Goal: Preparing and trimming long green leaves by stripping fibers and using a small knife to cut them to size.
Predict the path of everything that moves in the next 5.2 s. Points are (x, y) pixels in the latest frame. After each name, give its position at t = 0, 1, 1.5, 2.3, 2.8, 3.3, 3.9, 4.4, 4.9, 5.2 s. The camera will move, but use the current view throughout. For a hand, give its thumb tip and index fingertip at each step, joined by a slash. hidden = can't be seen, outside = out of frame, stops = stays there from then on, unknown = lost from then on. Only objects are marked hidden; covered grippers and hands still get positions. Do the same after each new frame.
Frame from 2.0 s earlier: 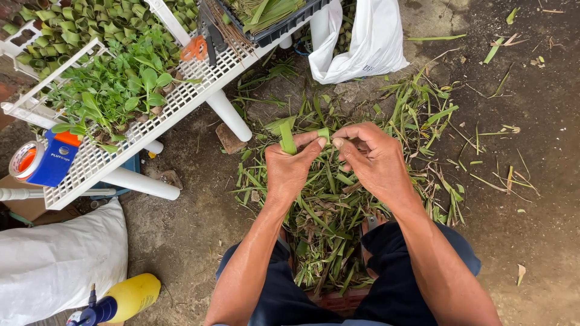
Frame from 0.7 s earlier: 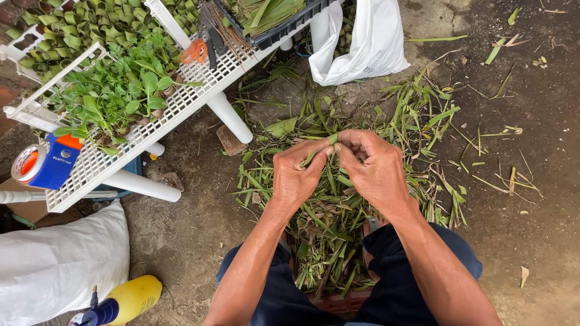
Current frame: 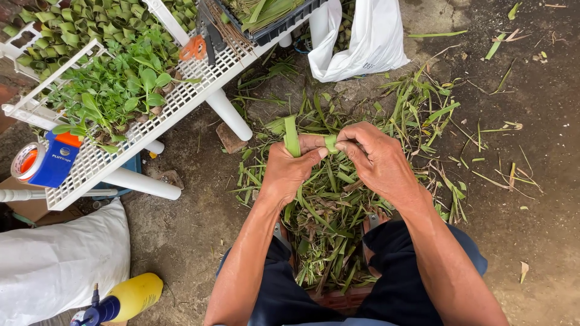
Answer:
small rolled leaf cup: (332, 143) (330, 156) (331, 156) (332, 151) (331, 153) (328, 142) (331, 133) (324, 135) (331, 138) (332, 137)
bunch of green leaf strips: (292, 137) (294, 145) (296, 146) (295, 142) (297, 144) (288, 142) (286, 140) (283, 142) (294, 145) (302, 148)
left hand: (328, 153)/(327, 143) (322, 165)/(324, 158) (323, 166)/(326, 158) (325, 160)/(327, 153) (325, 161)/(326, 154) (323, 146)/(323, 139) (327, 143)/(325, 134) (320, 140)/(320, 132) (327, 145)/(327, 137) (325, 151)/(327, 144)
right hand: (344, 144)/(337, 142) (341, 157)/(338, 156) (341, 162)/(339, 158) (345, 151)/(336, 149) (344, 157)/(341, 155) (341, 151)/(337, 143) (344, 137)/(346, 135) (348, 144)/(343, 138) (340, 148)/(338, 136) (340, 146)/(340, 132)

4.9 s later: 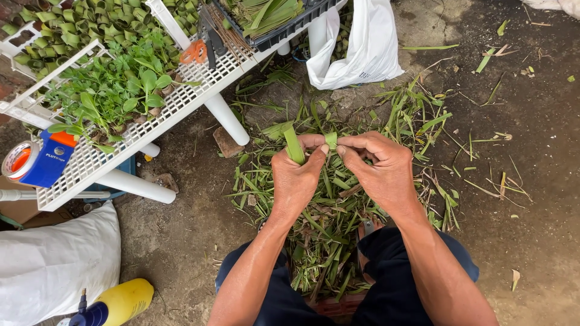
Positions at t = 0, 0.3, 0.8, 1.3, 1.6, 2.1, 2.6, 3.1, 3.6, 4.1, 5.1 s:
small rolled leaf cup: (331, 140) (331, 139) (334, 141) (336, 142) (340, 143) (336, 140) (337, 151) (330, 155) (331, 154) (333, 146) (326, 140)
bunch of green leaf strips: (294, 146) (302, 149) (310, 153) (304, 151) (312, 155) (300, 146) (297, 142) (294, 145) (294, 147) (309, 156) (322, 170)
left hand: (327, 147)/(327, 139) (324, 153)/(327, 147) (327, 149)/(330, 144) (324, 155)/(331, 147) (327, 150)/(336, 143) (327, 147)/(333, 137) (333, 158)/(333, 148) (323, 162)/(327, 152) (324, 160)/(330, 149) (327, 154)/(330, 147) (314, 151)/(324, 149)
right hand: (340, 150)/(338, 138) (340, 148)/(340, 134) (342, 153)/(342, 138) (343, 153)/(345, 136) (345, 154)/(346, 136) (346, 150)/(344, 139) (352, 156)/(342, 151) (341, 160)/(334, 157) (342, 158)/(335, 154) (343, 156)/(338, 152) (332, 147)/(328, 145)

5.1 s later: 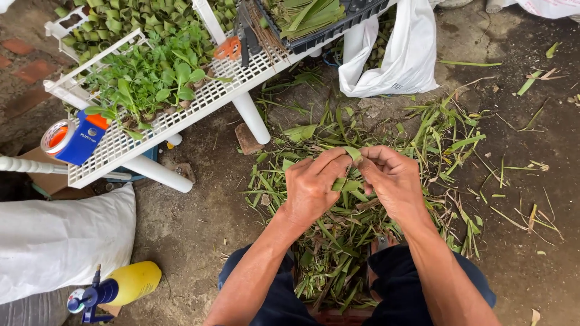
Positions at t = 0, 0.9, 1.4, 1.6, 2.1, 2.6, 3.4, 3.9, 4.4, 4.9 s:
small rolled leaf cup: (353, 154) (334, 131) (327, 127) (331, 128) (341, 138) outside hidden hidden hidden hidden
bunch of green leaf strips: (345, 185) (328, 162) (304, 144) (308, 145) (322, 166) outside (180, 121) (146, 142) (148, 141) (184, 137)
long thin stick: hidden hidden hidden hidden hidden hidden hidden (270, 42) (270, 48) (270, 76)
left hand: (340, 164)/(350, 163) (328, 141)/(332, 135) (320, 135)/(324, 130) (325, 135)/(328, 132) (329, 145)/(339, 144) (137, 11)/outside (185, 123)/(200, 105) (156, 146)/(177, 135) (159, 141)/(178, 136) (198, 137)/(208, 129)
right hand: (357, 162)/(354, 159) (340, 140)/(336, 136) (338, 137)/(334, 130) (339, 139)/(337, 134) (357, 132)/(350, 129) (344, 151)/(343, 148) (324, 182)/(328, 168) (284, 60)/(289, 72) (286, 70)/(289, 73) (294, 102)/(294, 106)

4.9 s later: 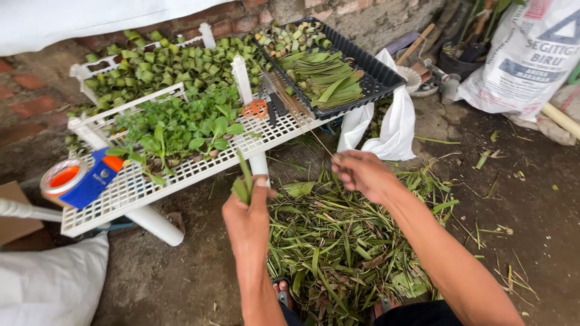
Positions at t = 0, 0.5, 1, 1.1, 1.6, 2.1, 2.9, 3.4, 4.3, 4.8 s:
bunch of green leaf strips: (243, 183) (250, 184) (258, 184) (258, 187) (238, 195) (237, 197) (250, 189) (226, 193) (271, 182) (372, 219)
long thin stick: (313, 134) (317, 213) (318, 215) (317, 216) (311, 222) (305, 217) (321, 149) (298, 102) (291, 206) (401, 232)
left hand: (259, 184)/(266, 177) (284, 184)/(275, 173) (293, 183)/(290, 178) (293, 187)/(292, 180) (274, 192)/(272, 185) (274, 194)/(273, 187) (269, 186)/(268, 175) (242, 185)/(247, 175) (289, 183)/(294, 177) (401, 233)/(402, 258)
right hand: (334, 158)/(331, 161) (370, 259)/(364, 260) (373, 281)/(372, 283) (373, 279)/(371, 281) (382, 285)/(376, 283) (377, 283)/(377, 285) (366, 232)/(356, 223) (320, 139)/(320, 134) (327, 272)/(321, 266) (440, 181)/(426, 178)

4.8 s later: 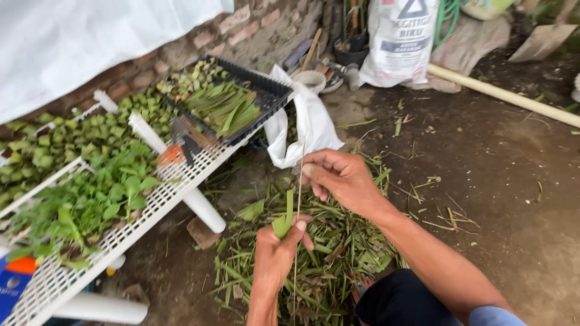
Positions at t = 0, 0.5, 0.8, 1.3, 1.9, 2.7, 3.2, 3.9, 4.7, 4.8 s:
bunch of green leaf strips: (285, 218) (271, 199) (217, 209) (203, 169) (192, 135) stops
long thin stick: (298, 222) (330, 206) (345, 235) (347, 224) (326, 252) (172, 249) (177, 227) (207, 238) (239, 251) (243, 252)
small black-handled knife: (184, 148) (184, 148) (184, 148) (184, 148) (184, 148) (184, 148) (216, 155) (282, 170) (300, 206) (294, 203)
left hand: (303, 222)/(313, 243) (278, 210)/(286, 202) (209, 203)/(223, 198) (194, 122)/(186, 125) (303, 200)/(297, 189) (173, 222)/(175, 214) (181, 209)/(182, 202) (240, 202)/(247, 197) (288, 203)/(293, 198) (292, 205)/(299, 200)
right hand: (306, 169)/(298, 170) (342, 157)/(336, 149) (343, 186)/(338, 185) (344, 200)/(339, 197) (312, 207)/(304, 205) (180, 157)/(182, 148) (186, 157)/(193, 161) (283, 206)/(280, 191) (302, 195)/(304, 192) (302, 194)/(304, 190)

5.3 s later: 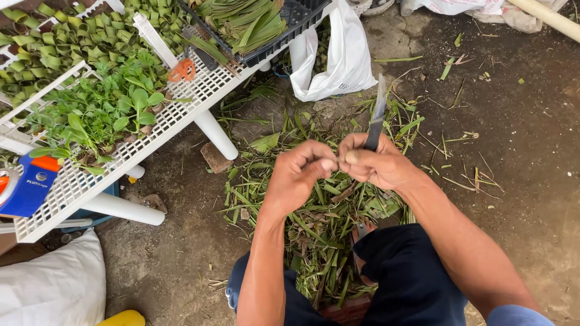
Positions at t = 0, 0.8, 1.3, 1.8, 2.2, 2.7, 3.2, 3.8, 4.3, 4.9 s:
long thin stick: (337, 163) (291, 145) (301, 143) (291, 140) (314, 141) (308, 139) (272, 147) (279, 152) (275, 152) (283, 139)
small black-handled knife: (377, 118) (420, 100) (435, 109) (426, 109) (385, 107) (386, 110) (385, 115) (405, 114) (411, 113) (413, 104)
left hand: (329, 162)/(335, 160) (194, 156)/(193, 157) (201, 155)/(201, 157) (197, 148)/(197, 150) (232, 150)/(232, 152) (236, 147)/(237, 147) (179, 161)/(173, 163) (191, 156)/(190, 159) (183, 157)/(181, 161) (192, 154)/(190, 148)
right hand: (348, 160)/(341, 163) (401, 112)/(381, 125) (389, 138)/(390, 126) (390, 130)/(389, 123) (384, 128)/(384, 133) (382, 126)/(387, 145) (364, 146)/(346, 142) (363, 149)/(364, 134) (373, 151)/(363, 139) (368, 131)/(372, 123)

